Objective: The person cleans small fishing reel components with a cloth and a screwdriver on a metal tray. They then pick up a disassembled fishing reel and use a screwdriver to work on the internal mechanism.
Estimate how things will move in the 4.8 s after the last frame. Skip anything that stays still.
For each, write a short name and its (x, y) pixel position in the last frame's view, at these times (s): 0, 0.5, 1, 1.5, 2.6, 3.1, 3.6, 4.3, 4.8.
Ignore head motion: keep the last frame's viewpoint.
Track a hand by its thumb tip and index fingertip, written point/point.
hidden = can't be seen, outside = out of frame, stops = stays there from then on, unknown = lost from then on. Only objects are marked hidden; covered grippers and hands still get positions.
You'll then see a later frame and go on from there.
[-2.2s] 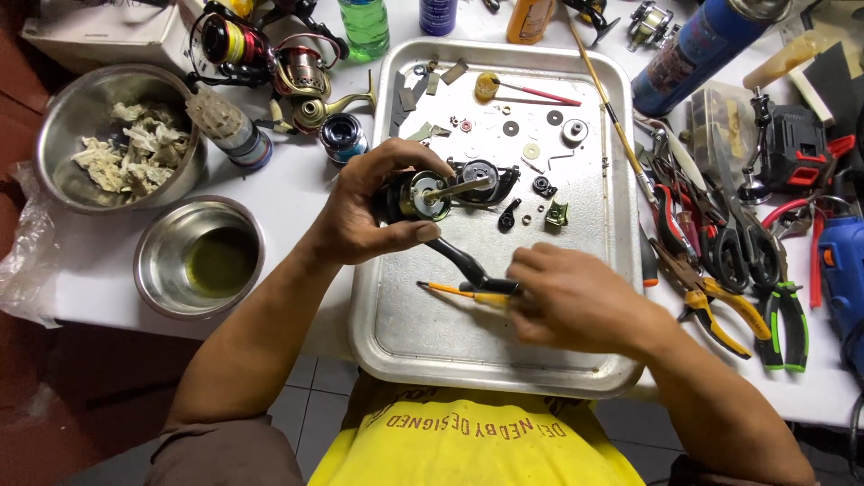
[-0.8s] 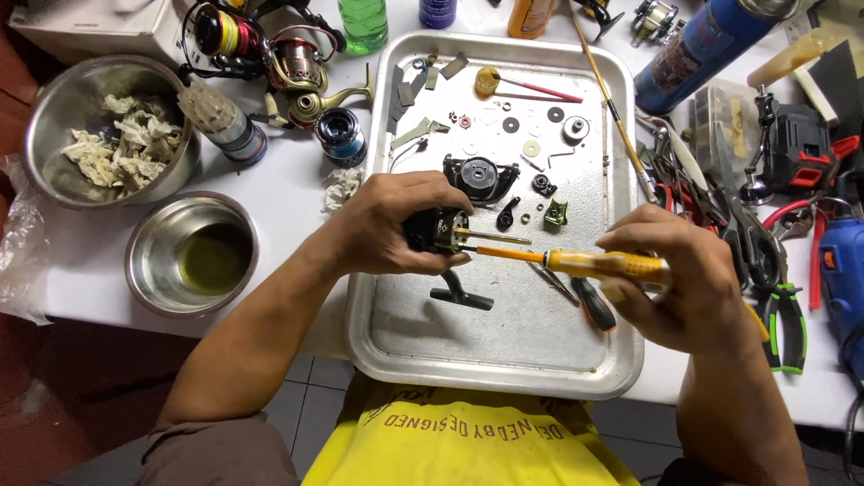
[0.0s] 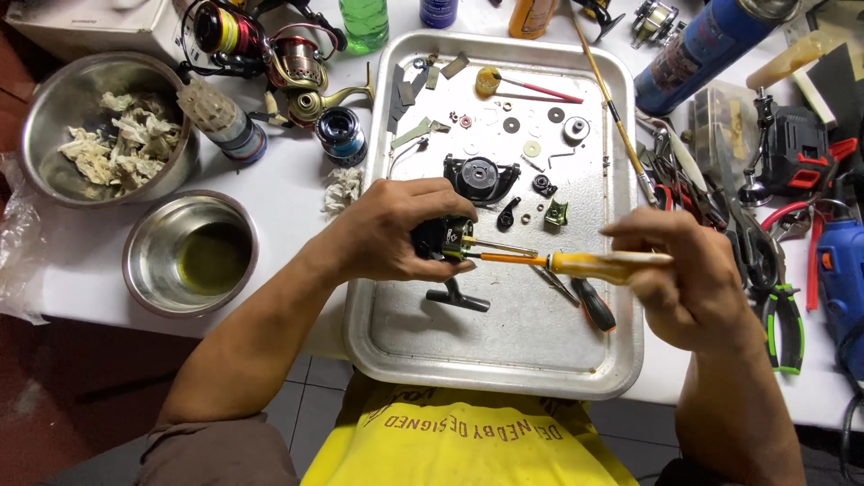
yellow screwdriver with orange shaft: (570, 263) (570, 260) (566, 252) (571, 256) (588, 246) (583, 252) (577, 243) (575, 239) (594, 238)
left hand: (468, 269)/(473, 219) (468, 265)/(471, 217) (465, 261)/(468, 214) (464, 262)/(471, 215) (467, 274)/(474, 219) (465, 278)/(477, 224) (463, 274)/(473, 225) (465, 274)/(475, 225) (468, 278)/(485, 232)
right hand: (648, 281)/(619, 229) (611, 280)/(620, 250) (643, 253)/(613, 221) (607, 289)/(634, 227) (629, 259)/(634, 234) (616, 277)/(622, 240) (669, 260)/(627, 216) (663, 252)/(614, 206) (642, 246)/(649, 218)

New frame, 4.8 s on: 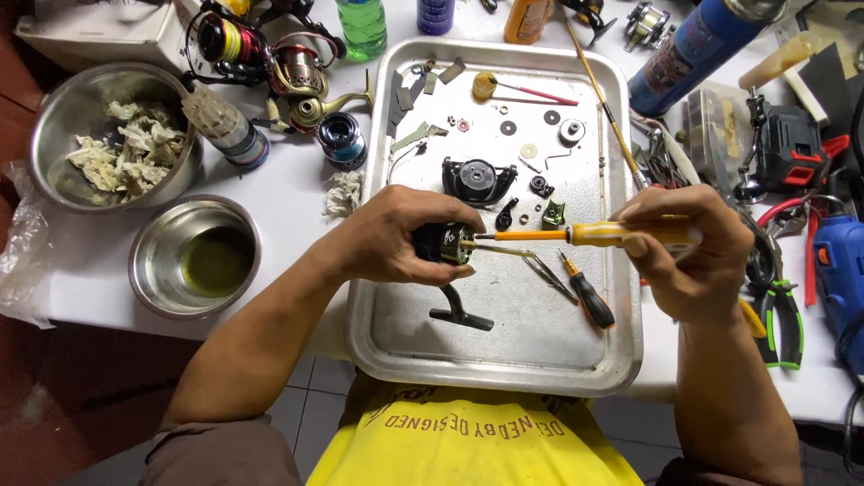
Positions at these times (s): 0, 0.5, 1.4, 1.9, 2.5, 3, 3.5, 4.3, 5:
yellow screwdriver with orange shaft: (587, 235) (577, 239) (570, 232) (574, 231) (579, 241) (572, 249) (570, 245) stops
left hand: (466, 276)/(481, 232) (466, 276)/(482, 237) (466, 271)/(477, 236) (468, 270)/(480, 233) (469, 269)/(480, 214) (469, 268)/(480, 220) (467, 262)/(477, 218) stops
right hand: (634, 242)/(640, 214) (620, 246)/(625, 220) (612, 255)/(643, 196) (619, 243)/(632, 218) (628, 242)/(635, 217) (614, 266)/(623, 248) (644, 245)/(610, 219) (600, 265)/(621, 205) (610, 259)/(626, 207)

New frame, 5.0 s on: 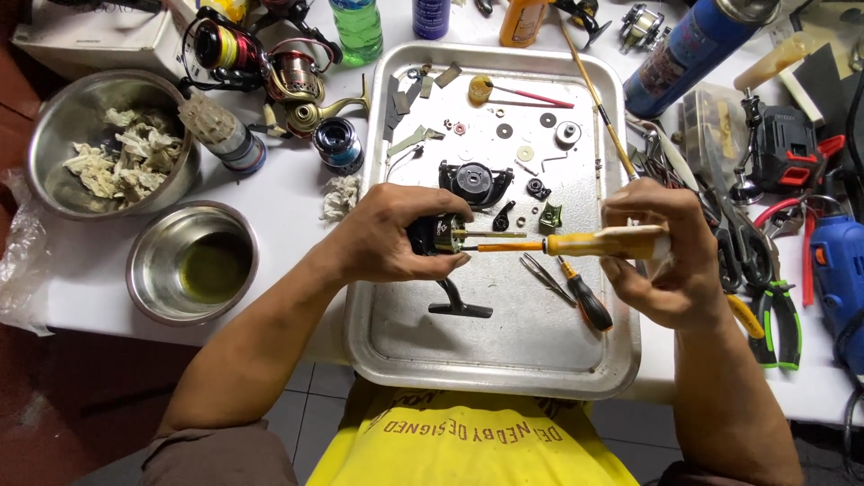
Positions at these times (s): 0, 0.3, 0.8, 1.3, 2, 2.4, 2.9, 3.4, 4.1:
black fishing reel body: (436, 235) (438, 235) (439, 237) (441, 235) (465, 252) (473, 252) (463, 245) stops
yellow screwdriver with orange shaft: (566, 244) (568, 245) (570, 249) (596, 240) (597, 234) (596, 215) (545, 186) (552, 191) (555, 199)
left hand: (464, 260)/(471, 222) (464, 263)/(473, 219) (467, 267)/(471, 221) (466, 261)/(469, 220) (480, 286)/(502, 243) (485, 275)/(508, 246) (479, 260)/(494, 244) (481, 267)/(497, 249) (477, 266)/(497, 250)
right hand: (605, 261)/(621, 210) (605, 257)/(642, 196) (637, 246)/(611, 203) (650, 254)/(652, 220) (672, 240)/(665, 207) (654, 207)/(676, 164) (577, 167)/(575, 131) (582, 171)/(586, 135) (616, 187)/(588, 174)

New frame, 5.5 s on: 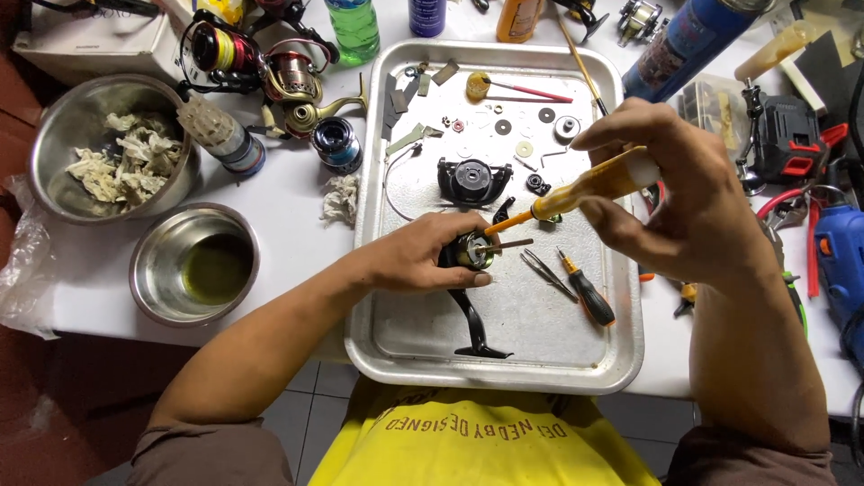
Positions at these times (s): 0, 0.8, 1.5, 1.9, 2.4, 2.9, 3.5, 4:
yellow screwdriver with orange shaft: (560, 201) (571, 190) (573, 200) (570, 205) (567, 220) (568, 212) (570, 213) (571, 220)
right hand: (576, 202)/(582, 149) (617, 181)/(624, 144) (608, 170)/(614, 148) (602, 182)/(612, 154) (598, 207)/(599, 186) (591, 208)/(592, 170) (595, 211)/(580, 146) (608, 225)/(595, 161)

